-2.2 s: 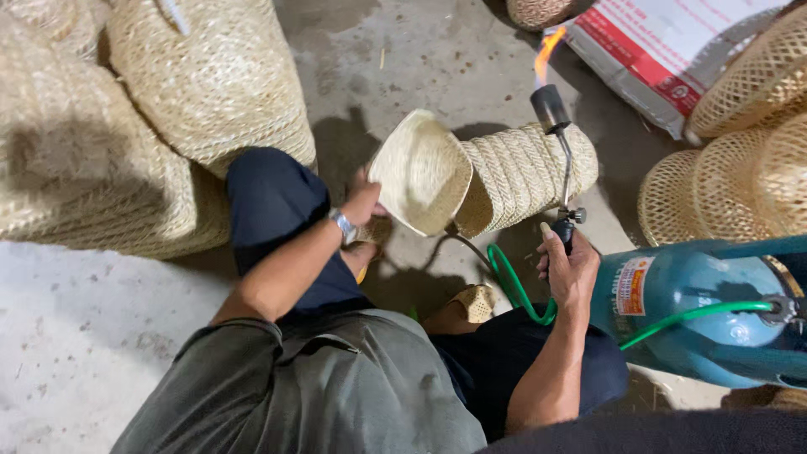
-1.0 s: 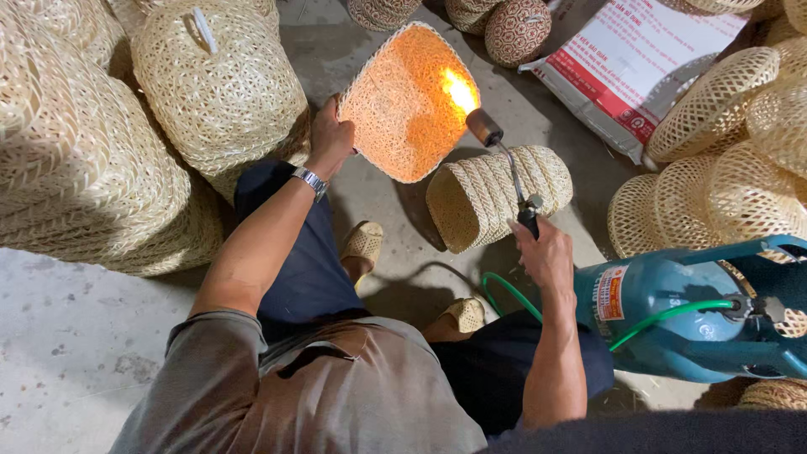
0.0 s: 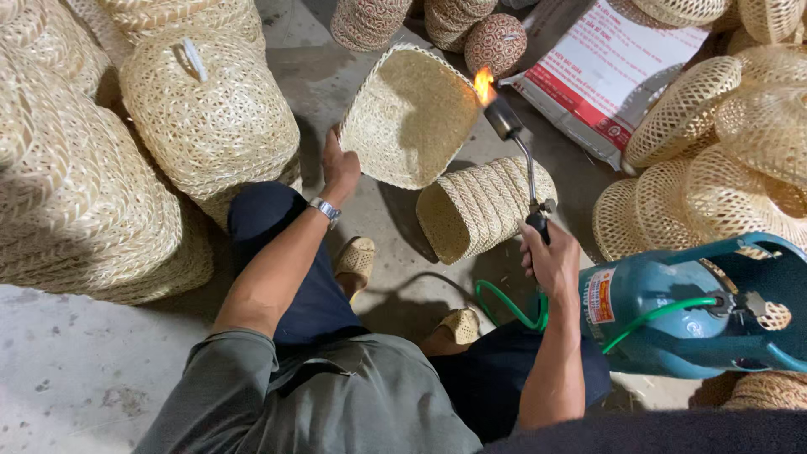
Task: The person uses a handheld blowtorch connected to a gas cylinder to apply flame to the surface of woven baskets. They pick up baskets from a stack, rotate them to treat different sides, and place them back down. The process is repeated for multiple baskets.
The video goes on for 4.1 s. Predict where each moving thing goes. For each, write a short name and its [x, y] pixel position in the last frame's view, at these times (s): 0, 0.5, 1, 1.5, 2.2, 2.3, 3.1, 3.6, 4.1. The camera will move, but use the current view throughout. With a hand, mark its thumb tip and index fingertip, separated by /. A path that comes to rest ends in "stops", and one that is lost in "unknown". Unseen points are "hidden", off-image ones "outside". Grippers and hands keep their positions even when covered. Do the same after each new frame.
gas blowtorch with green hose: [528, 170] [494, 151] [523, 170] [531, 185] [550, 172] [547, 167] [556, 144] [446, 199] [437, 183]
woven basket with white loop handle: [409, 117] [428, 135] [418, 136] [403, 123] [417, 125] [432, 139] [456, 206] [437, 166] [425, 168]
left hand: [346, 151]/[344, 123] [366, 163]/[363, 133] [351, 145]/[354, 110] [344, 112]/[357, 77] [384, 184]/[382, 161] [408, 202]/[406, 179] [398, 198]/[399, 186] [384, 182]/[387, 177] [380, 186]/[374, 177]
right hand: [524, 227]/[525, 241] [493, 212]/[498, 224] [532, 236]/[534, 244] [544, 240]/[543, 251] [518, 237]/[521, 249] [502, 222]/[509, 234] [517, 204]/[526, 214] [453, 247]/[466, 248] [451, 238]/[464, 240]

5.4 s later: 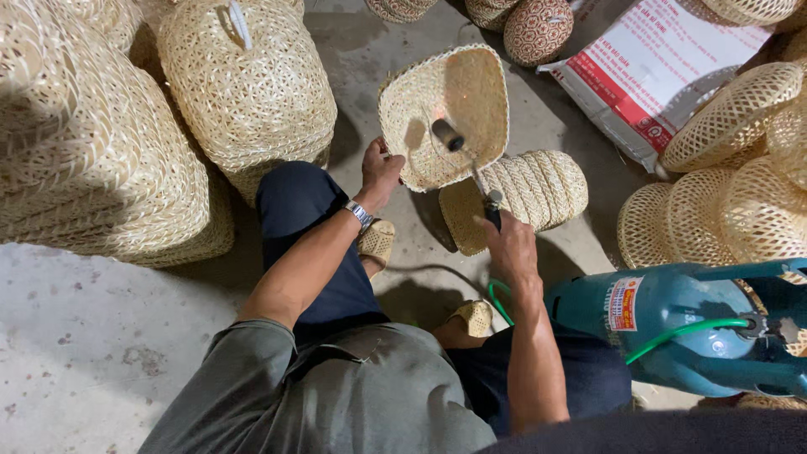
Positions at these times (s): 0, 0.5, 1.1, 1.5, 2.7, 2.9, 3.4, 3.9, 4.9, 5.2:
gas blowtorch with green hose: [477, 174] [490, 174] [471, 169] [535, 182] [567, 208] [559, 209] [542, 201] [559, 194] [552, 212] [534, 203]
woven basket with white loop handle: [444, 117] [430, 102] [428, 91] [434, 79] [435, 108] [435, 96] [451, 113] [437, 126] [437, 79] [434, 78]
left hand: [401, 158]/[397, 144] [395, 152]/[386, 129] [394, 147]/[374, 120] [389, 120]/[368, 99] [422, 40]/[423, 46] [445, 44]/[456, 41] [458, 90]/[449, 57] [427, 83]/[423, 87] [363, 70]/[380, 59] [371, 64]/[378, 67]
right hand: [479, 221]/[497, 225] [488, 217]/[502, 224] [480, 215]/[495, 222] [526, 238]/[531, 256] [572, 260]/[573, 280] [570, 266]/[572, 290] [551, 256]/[552, 274] [569, 248]/[567, 266] [562, 270]/[564, 292] [549, 264]/[551, 283]

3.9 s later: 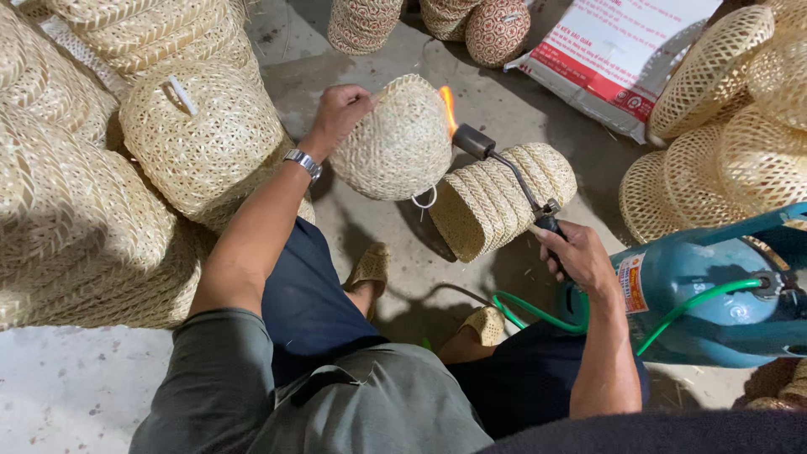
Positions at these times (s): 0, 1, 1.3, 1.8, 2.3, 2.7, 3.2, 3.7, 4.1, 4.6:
gas blowtorch with green hose: [520, 180] [518, 199] [496, 193] [507, 166] [509, 191] [502, 184] [537, 142] [505, 189] [493, 192] [537, 187]
woven basket with white loop handle: [393, 139] [386, 94] [385, 95] [384, 107] [382, 85] [391, 93] [396, 119] [390, 108] [390, 106] [156, 117]
left hand: [375, 101]/[373, 105] [316, 101]/[330, 87] [323, 94]/[331, 95] [332, 86]/[337, 98] [310, 100]/[327, 88] [341, 93]/[351, 106] [343, 100]/[350, 108] [334, 106]/[340, 103] [343, 101]/[351, 106] [215, 198]/[145, 202]
right hand: [539, 230]/[542, 248] [538, 253]/[545, 275] [521, 250]/[528, 268] [534, 224]/[539, 242] [533, 242]/[533, 258] [518, 239]/[525, 259] [563, 197]/[566, 221] [533, 244]/[537, 262] [523, 248]/[524, 258] [551, 248]/[551, 266]

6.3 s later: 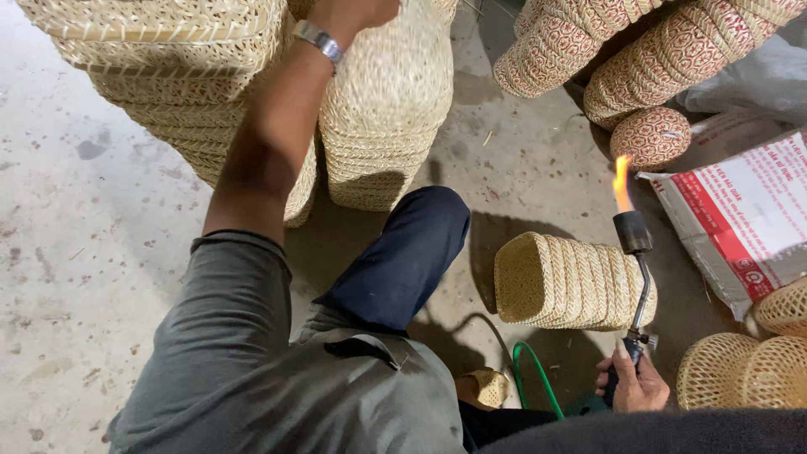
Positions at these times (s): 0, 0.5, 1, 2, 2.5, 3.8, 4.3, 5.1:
gas blowtorch with green hose: [644, 290] [670, 282] [710, 284] [690, 271] [658, 271] [626, 251] [596, 220] [650, 266]
woven basket with white loop handle: hidden hidden hidden hidden hidden [521, 230] [540, 232] [560, 164]
small woven basket: hidden hidden hidden hidden hidden [490, 205] [503, 212] [525, 246]
stack of nested woven baskets: [574, 282] [574, 282] [574, 282] [570, 263] [581, 266] [603, 269] stops
right hand: [621, 346]/[609, 363] [640, 344]/[627, 357] [665, 334]/[654, 342] [640, 318]/[635, 328] [610, 305]/[614, 318] [579, 274]/[580, 291] [537, 250]/[563, 270] [628, 316]/[613, 333]

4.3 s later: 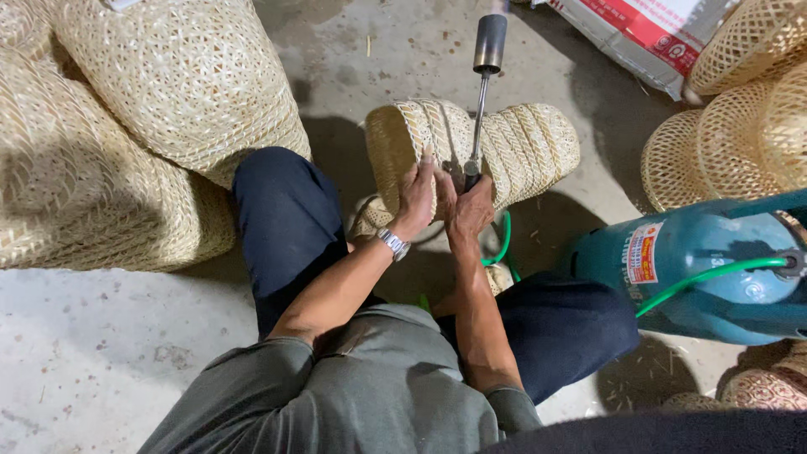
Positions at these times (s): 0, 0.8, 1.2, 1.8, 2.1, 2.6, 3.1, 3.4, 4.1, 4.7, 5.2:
gas blowtorch with green hose: [480, 113] [540, 138] [539, 136] [570, 117] [553, 134] [523, 128] [543, 113] [542, 90] [504, 96] [492, 140] [546, 132]
woven basket with white loop handle: [435, 154] [401, 81] [393, 65] [395, 21] outside [392, 6] [396, 21] [394, 34] [400, 43] [392, 21] [398, 35]
small woven basket: [391, 154] [430, 175] stops
left hand: [426, 158]/[437, 174] [375, 68]/[370, 82] [328, 6]/[321, 45] [324, 9]/outside outside [307, 15]/[331, 14] outside/[316, 31] [320, 0]/[320, 42] [355, 19]/[354, 45] [327, 16]/[340, 13] [325, 6]/[337, 5]
right hand: [440, 175]/[476, 178] [540, 200]/[536, 222] [567, 201]/[573, 228] [589, 185]/[594, 218] [572, 196]/[577, 225] [540, 196]/[548, 219] [560, 177]/[568, 203] [563, 159]/[576, 188] [533, 155]/[548, 177] [518, 188]/[534, 202] [575, 180]/[580, 211]

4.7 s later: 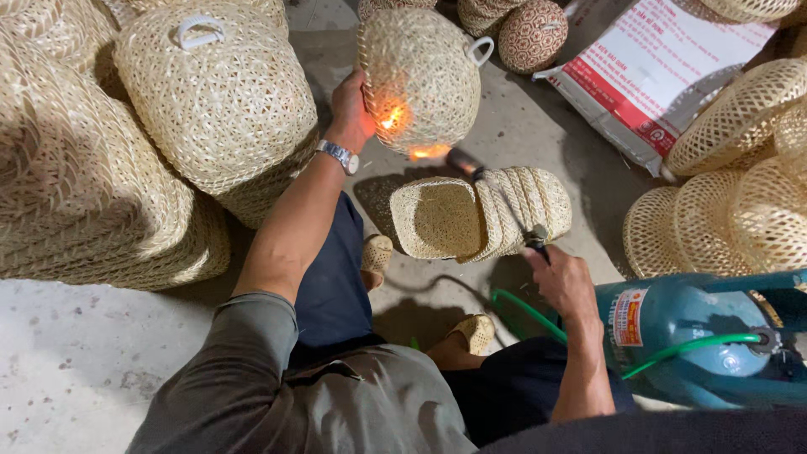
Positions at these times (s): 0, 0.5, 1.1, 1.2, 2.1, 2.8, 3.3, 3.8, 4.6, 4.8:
gas blowtorch with green hose: [504, 202] [552, 201] [560, 175] [562, 168] [575, 119] [586, 123] [489, 163] [474, 167] [467, 153] [488, 149]
woven basket with white loop handle: [420, 82] [427, 97] [423, 110] [424, 95] [459, 105] [471, 202] [480, 131] [458, 82] [450, 63] [443, 62]
left hand: [361, 69]/[374, 69] [365, 63]/[375, 63] [435, 143]/[426, 143] [431, 146]/[425, 152] [455, 185]/[461, 181] [441, 153]/[422, 148] [417, 133]/[414, 141] [407, 124]/[400, 123] [402, 128]/[402, 108] [398, 120]/[392, 99]
right hand: [526, 250]/[537, 264] [577, 248]/[579, 277] [583, 231]/[590, 259] [580, 229]/[588, 256] [529, 172]/[537, 194] [550, 191]/[562, 204] [498, 221]/[514, 226] [486, 216]/[505, 218] [479, 197]/[493, 197] [490, 215]/[503, 219]

